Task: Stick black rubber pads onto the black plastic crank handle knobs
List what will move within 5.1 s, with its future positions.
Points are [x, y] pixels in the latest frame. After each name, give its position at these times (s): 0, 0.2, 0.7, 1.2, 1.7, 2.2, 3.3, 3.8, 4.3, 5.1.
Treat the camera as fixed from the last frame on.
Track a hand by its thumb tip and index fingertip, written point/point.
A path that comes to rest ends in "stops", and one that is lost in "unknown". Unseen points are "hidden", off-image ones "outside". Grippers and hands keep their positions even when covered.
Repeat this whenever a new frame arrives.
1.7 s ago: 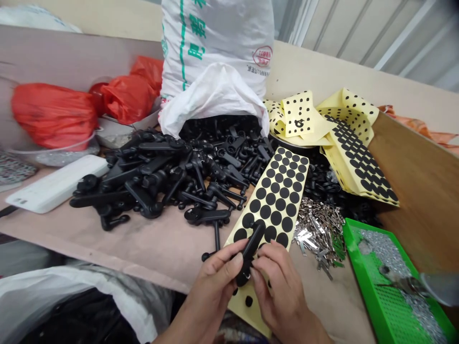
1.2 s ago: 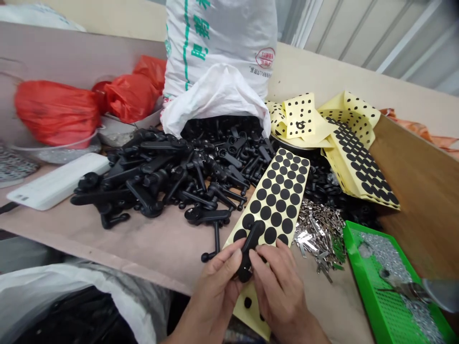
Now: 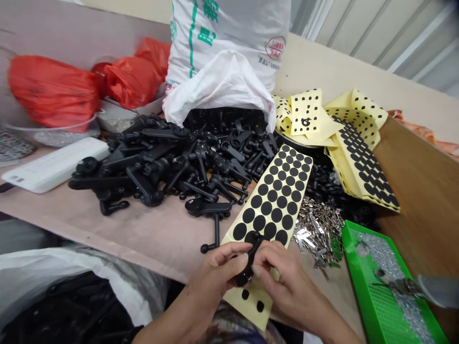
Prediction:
black plastic crank handle: [249, 260] [249, 263] [249, 266] [246, 267] [246, 267] [244, 262] [241, 257] [189, 251] hidden hidden
left hand: [248, 255]/[251, 248] [249, 255]/[252, 251] [253, 260]/[255, 255] [254, 285]/[259, 259] [252, 280]/[256, 256] [254, 272]/[255, 259] [250, 260]/[246, 235] [205, 258]/[204, 235] unknown
right hand: [258, 265]/[260, 281] [257, 268]/[260, 284] [258, 274]/[262, 287] [257, 271]/[261, 281] [257, 269]/[260, 281] [252, 269]/[256, 279] [250, 247]/[243, 230] [249, 254]/[236, 243] [247, 231]/[240, 231] [246, 227]/[243, 233]

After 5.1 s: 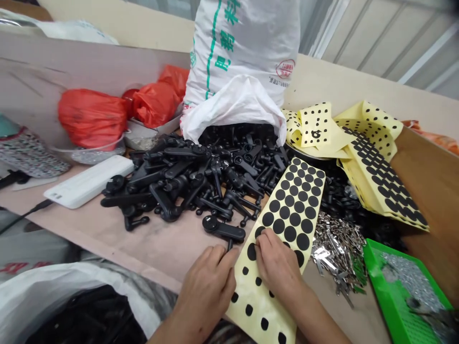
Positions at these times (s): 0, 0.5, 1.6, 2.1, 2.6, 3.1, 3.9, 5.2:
black plastic crank handle: [226, 232] [225, 245] [258, 259] [267, 266] [264, 268] [263, 271] [260, 272] [263, 268]
round black rubber pad: [253, 251] [254, 258] [292, 269] [281, 270] [277, 271] [275, 272] [271, 273] [271, 268]
left hand: [228, 267]/[240, 253] [226, 256]/[229, 235] [259, 263]/[257, 240] [264, 276]/[269, 256] [261, 277]/[270, 255] [260, 283]/[272, 262] [255, 284]/[271, 262] [271, 272]/[271, 269]
right hand: [262, 245]/[258, 250] [268, 267]/[256, 270] [305, 271]/[307, 277] [294, 273]/[298, 280] [289, 269]/[294, 279] [287, 270]/[293, 280] [282, 271]/[289, 283] [280, 274]/[283, 285]

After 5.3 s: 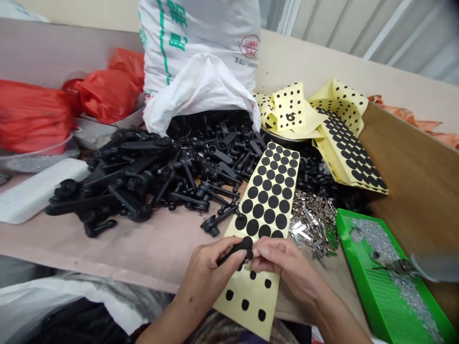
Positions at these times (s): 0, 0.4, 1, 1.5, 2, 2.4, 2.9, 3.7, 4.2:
black plastic crank handle: [237, 250] [229, 255] [182, 316] [202, 312] [190, 333] [188, 315] [199, 296] [205, 305] hidden
round black rubber pad: [246, 248] [233, 254] [194, 286] [209, 287] [200, 302] [187, 287] [188, 291] [188, 299] hidden
left hand: [244, 252]/[247, 248] [236, 254]/[235, 247] [190, 284]/[196, 272] [208, 287]/[213, 271] [199, 317]/[208, 289] [185, 295]/[190, 277] [183, 289]/[195, 273] [191, 286]/[205, 284] unknown
right hand: [257, 248]/[254, 258] [258, 243]/[250, 246] [209, 289]/[205, 284] [220, 280]/[211, 281] [215, 292]/[206, 291] [203, 305]/[197, 275] [213, 313]/[197, 269] [209, 328]/[189, 300] [257, 245]/[250, 245]

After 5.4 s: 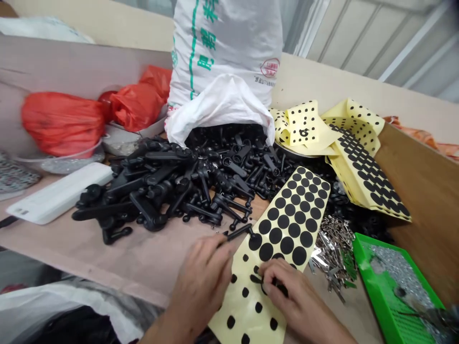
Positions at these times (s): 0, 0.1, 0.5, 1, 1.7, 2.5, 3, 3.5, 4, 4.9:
black plastic crank handle: [231, 237] [231, 234] [227, 250] [221, 255] [246, 265] [248, 280] [247, 271] [236, 280] [225, 307] hidden
round black rubber pad: [257, 279] [259, 289] [269, 280] [274, 275] [268, 272] [263, 273] [258, 271] [246, 279] [233, 308] hidden
left hand: [227, 258]/[235, 249] [224, 242]/[229, 233] [219, 251]/[228, 248] [208, 251]/[223, 236] [254, 274]/[260, 255] [255, 262]/[267, 262] [255, 272]/[256, 264] [246, 275]/[245, 265] [229, 323]/[237, 294] [207, 301]/[222, 280]
right hand: [267, 281]/[269, 294] [269, 284]/[274, 296] [276, 277]/[283, 286] [281, 271]/[285, 280] [277, 271]/[280, 280] [272, 273]/[276, 280] [265, 273]/[271, 282] [269, 262]/[259, 277] [242, 301]/[223, 296] [273, 275]/[266, 275]

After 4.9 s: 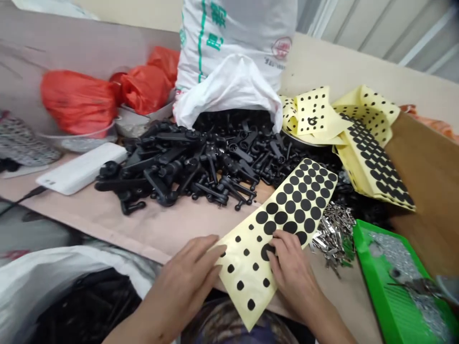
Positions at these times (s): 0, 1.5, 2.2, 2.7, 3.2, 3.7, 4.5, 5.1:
black plastic crank handle: hidden hidden hidden [249, 188] [242, 190] [235, 214] [255, 248] [256, 249]
yellow sheet of black round pads: [278, 227] [288, 210] [313, 202] [279, 220] [279, 218] [281, 222] stops
round black rubber pad: hidden hidden hidden [256, 252] [257, 271] [279, 256] [268, 244] [267, 244]

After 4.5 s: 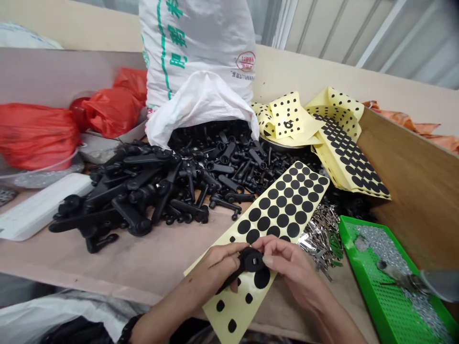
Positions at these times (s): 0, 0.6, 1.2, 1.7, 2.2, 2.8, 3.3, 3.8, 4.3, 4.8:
black plastic crank handle: [224, 204] [224, 204] [224, 204] [224, 204] [224, 204] [235, 198] [235, 203] [237, 202] [225, 203] [245, 264]
yellow sheet of black round pads: [263, 232] [263, 232] [263, 232] [263, 232] [260, 237] [259, 239] [260, 241] [257, 244] [247, 252] [248, 249]
round black rubber pad: [263, 277] [263, 277] [263, 277] [263, 277] [263, 277] [261, 280] [261, 281] [258, 287] [256, 301] [280, 283]
right hand: [264, 258]/[269, 264] [261, 258]/[266, 266] [265, 254]/[260, 261] [246, 293]/[231, 286] [276, 273]/[265, 275] [273, 269]/[265, 273] [271, 268]/[267, 274] [270, 274]/[265, 282] [274, 306]/[263, 309] [296, 285]/[300, 294]

